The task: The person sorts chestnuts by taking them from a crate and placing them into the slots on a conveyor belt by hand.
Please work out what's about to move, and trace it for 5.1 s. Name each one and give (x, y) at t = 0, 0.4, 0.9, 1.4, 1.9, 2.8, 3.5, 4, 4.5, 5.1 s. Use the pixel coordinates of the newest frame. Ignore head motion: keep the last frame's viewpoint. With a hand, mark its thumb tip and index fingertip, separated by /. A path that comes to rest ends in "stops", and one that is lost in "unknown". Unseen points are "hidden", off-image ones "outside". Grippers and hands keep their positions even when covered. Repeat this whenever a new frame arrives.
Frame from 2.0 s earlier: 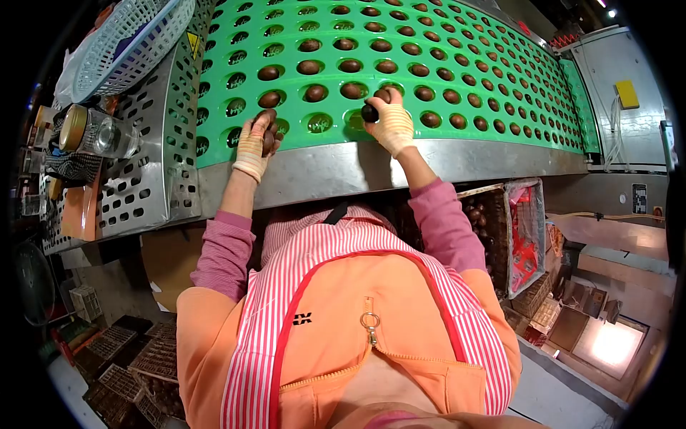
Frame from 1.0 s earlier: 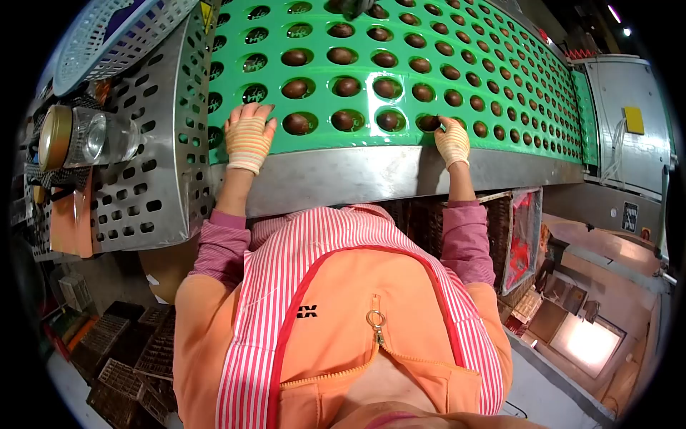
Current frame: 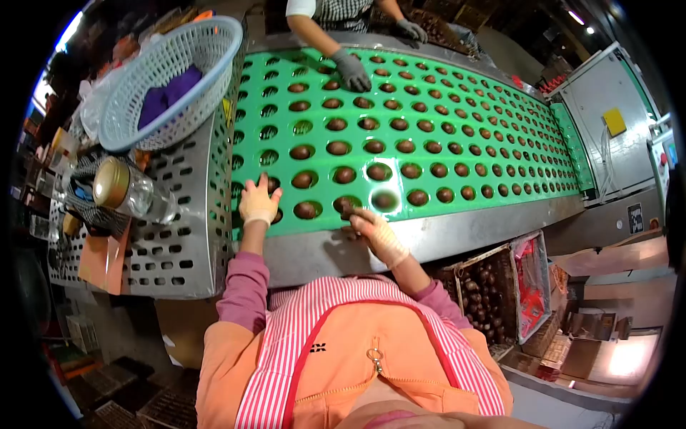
handful of brown chestnuts: (353, 218) (410, 256) hidden hidden hidden hidden hidden hidden hidden hidden
handful of brown chestnuts: hidden hidden hidden hidden (467, 296) (345, 170) (274, 110) (408, 185) (475, 294) hidden
handful of brown chestnuts: hidden hidden hidden hidden (470, 310) (488, 295) (448, 261) (463, 259) hidden hidden
left hand: (279, 191)/(264, 174) (313, 209)/(310, 202) (464, 279)/(472, 259) (461, 310)/(465, 301) (458, 310)/(466, 302) (354, 165)/(350, 160) (290, 105)/(283, 104) (419, 177)/(419, 174) (486, 291)/(486, 288) (484, 315)/(482, 309)
right hand: (353, 218)/(345, 209) (411, 254)/(404, 244) (481, 320)/(488, 315) (472, 309)/(482, 304) (464, 310)/(472, 305) (505, 286)/(492, 282) (461, 253)/(449, 245) (462, 249)/(460, 244) (467, 301)/(494, 276) (488, 347)/(495, 338)

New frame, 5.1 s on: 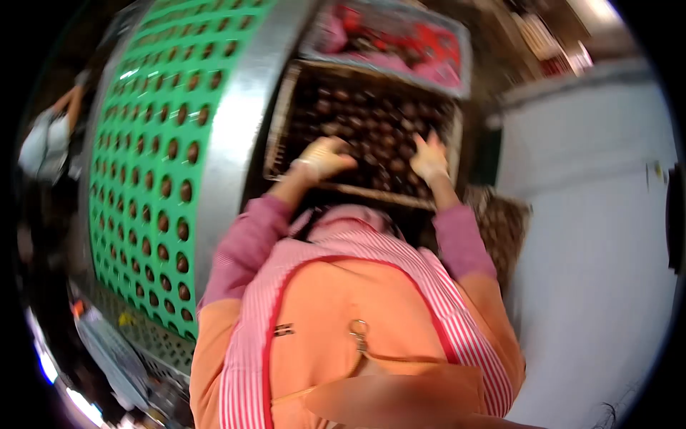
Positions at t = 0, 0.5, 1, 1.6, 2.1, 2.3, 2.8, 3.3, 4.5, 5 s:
handful of brown chestnuts: hidden hidden hidden (344, 151) (271, 185) (256, 186) (170, 253) (160, 225) (159, 210) hidden
handful of brown chestnuts: hidden hidden hidden (396, 149) (369, 159) (361, 158) (332, 130) (160, 181) (160, 177) hidden
left hand: (351, 161)/(347, 153) (373, 173)/(368, 158) (372, 173)/(368, 158) (360, 161)/(353, 152) (270, 186)/(282, 180) (254, 188)/(267, 180) (168, 254)/(177, 245) (165, 222)/(159, 215) (167, 219)/(158, 205) (183, 179)/(174, 168)
right hand: (418, 158)/(416, 138) (413, 156)/(422, 133) (413, 154)/(419, 134) (387, 162)/(392, 143) (367, 178)/(369, 151) (353, 175)/(359, 151) (323, 100)/(311, 106) (165, 190)/(157, 174) (168, 182)/(159, 183) (236, 200)/(232, 195)

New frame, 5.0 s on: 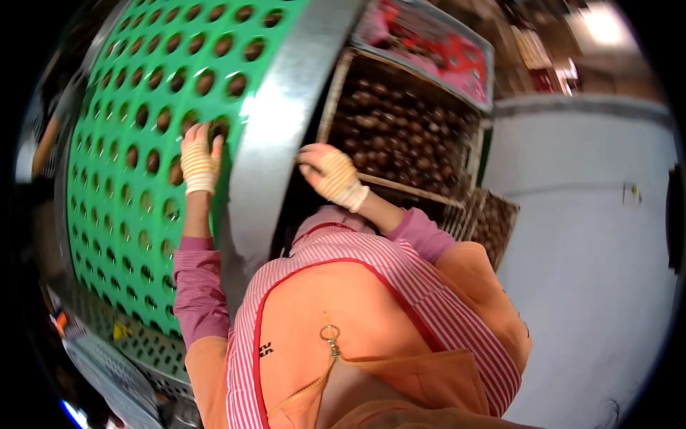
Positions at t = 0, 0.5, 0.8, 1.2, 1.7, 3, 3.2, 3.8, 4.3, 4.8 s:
handful of brown chestnuts: hidden hidden hidden (381, 129) (391, 127) (167, 251) (160, 256) (121, 231) hidden hidden
handful of brown chestnuts: hidden hidden hidden (411, 138) (401, 155) (160, 209) (165, 214) (121, 204) (147, 205) hidden
left hand: (217, 136)/(209, 121) (379, 153)/(389, 126) (378, 144)/(392, 137) (375, 144)/(387, 141) (404, 147)/(385, 116) (181, 255)/(163, 248) (171, 261)/(155, 256) (124, 228)/(116, 218) (153, 237)/(143, 234) (176, 225)/(157, 221)
right hand: (305, 167)/(301, 160) (417, 154)/(423, 136) (411, 152)/(415, 134) (406, 146)/(411, 136) (399, 176)/(398, 154) (170, 218)/(152, 204) (171, 208)/(154, 203) (128, 206)/(118, 209) (152, 207)/(140, 203) (226, 252)/(211, 241)

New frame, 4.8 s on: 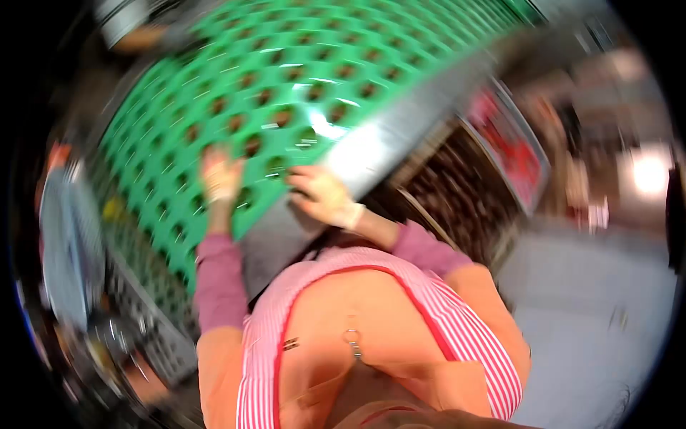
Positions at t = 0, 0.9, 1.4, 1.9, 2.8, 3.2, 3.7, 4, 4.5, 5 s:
large handful of brown chestnuts: hidden hidden (466, 183) (462, 173) (447, 168) (236, 216) (183, 209) (171, 179) hidden hidden
handful of brown chestnuts: hidden hidden hidden hidden hidden hidden (175, 262) (164, 241) hidden hidden
left hand: (240, 161)/(225, 147) (438, 149)/(450, 135) (447, 163)/(456, 143) (455, 187)/(463, 154) (446, 190)/(447, 146) (259, 229)/(216, 204) (161, 261)/(164, 248) (167, 236)/(162, 236) (153, 185)/(144, 176) (167, 232)/(160, 225)
right hand: (296, 199)/(289, 182) (466, 183)/(477, 173) (481, 166)/(466, 177) (480, 163)/(460, 162) (454, 151)/(435, 137) (225, 203)/(220, 206) (178, 227)/(179, 205) (166, 191)/(167, 175) (185, 221)/(169, 219) (210, 213)/(191, 203)

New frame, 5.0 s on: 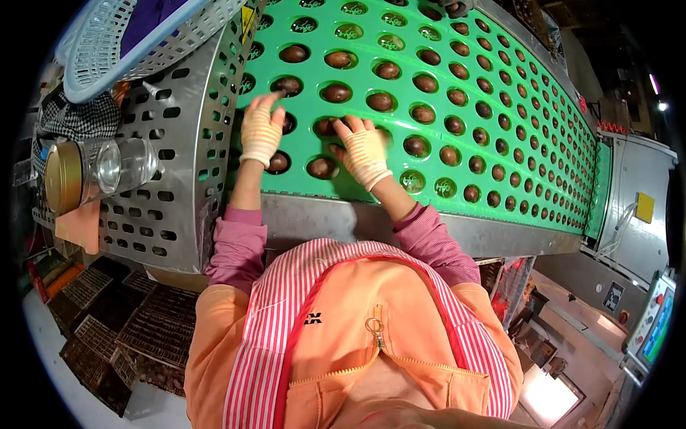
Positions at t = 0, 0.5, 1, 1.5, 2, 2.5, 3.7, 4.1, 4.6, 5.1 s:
left hand: (280, 108)/(280, 94) (327, 174)/(331, 171) (333, 214)/(331, 194) (329, 210)/(323, 197) (326, 204)/(315, 199) (339, 213)/(328, 204) (336, 203)/(330, 190) (336, 204)/(332, 190) (452, 213)/(462, 204) (454, 296)/(464, 287)
right hand: (336, 148)/(336, 122) (458, 227)/(468, 217) (441, 271)/(446, 270) (436, 273)/(442, 268) (426, 291)/(427, 283) (433, 289)/(435, 279) (459, 194)/(456, 174) (384, 200)/(388, 179) (491, 313)/(491, 311) (446, 340)/(446, 340)

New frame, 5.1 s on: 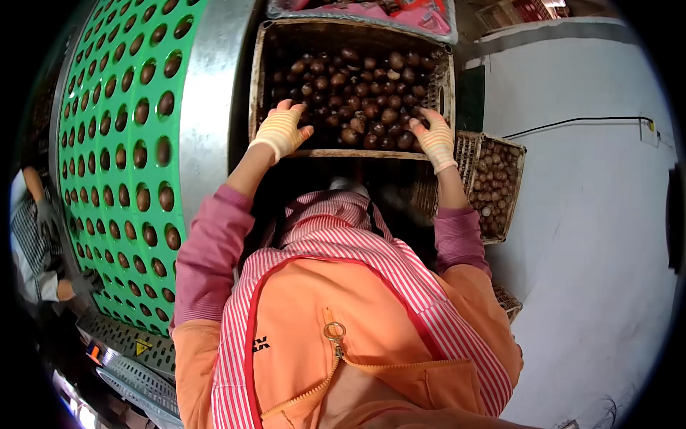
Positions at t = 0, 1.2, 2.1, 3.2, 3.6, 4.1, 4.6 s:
handful of brown chestnuts: hidden hidden (307, 81) (164, 249) (169, 268) (191, 293) (157, 293)
handful of brown chestnuts: hidden hidden (387, 107) (317, 80) (303, 96) (309, 118) (128, 213)
left hand: (307, 131)/(301, 105) (304, 117)/(315, 83) (313, 114)/(317, 81) (152, 249)/(155, 234) (168, 280)/(177, 267) (186, 301)/(198, 288) (154, 296)/(149, 287)
right hand: (412, 119)/(420, 109) (382, 108)/(387, 92) (371, 101)/(366, 95) (310, 61)/(306, 78) (297, 75)/(296, 95) (306, 93)/(290, 102) (136, 221)/(128, 216)

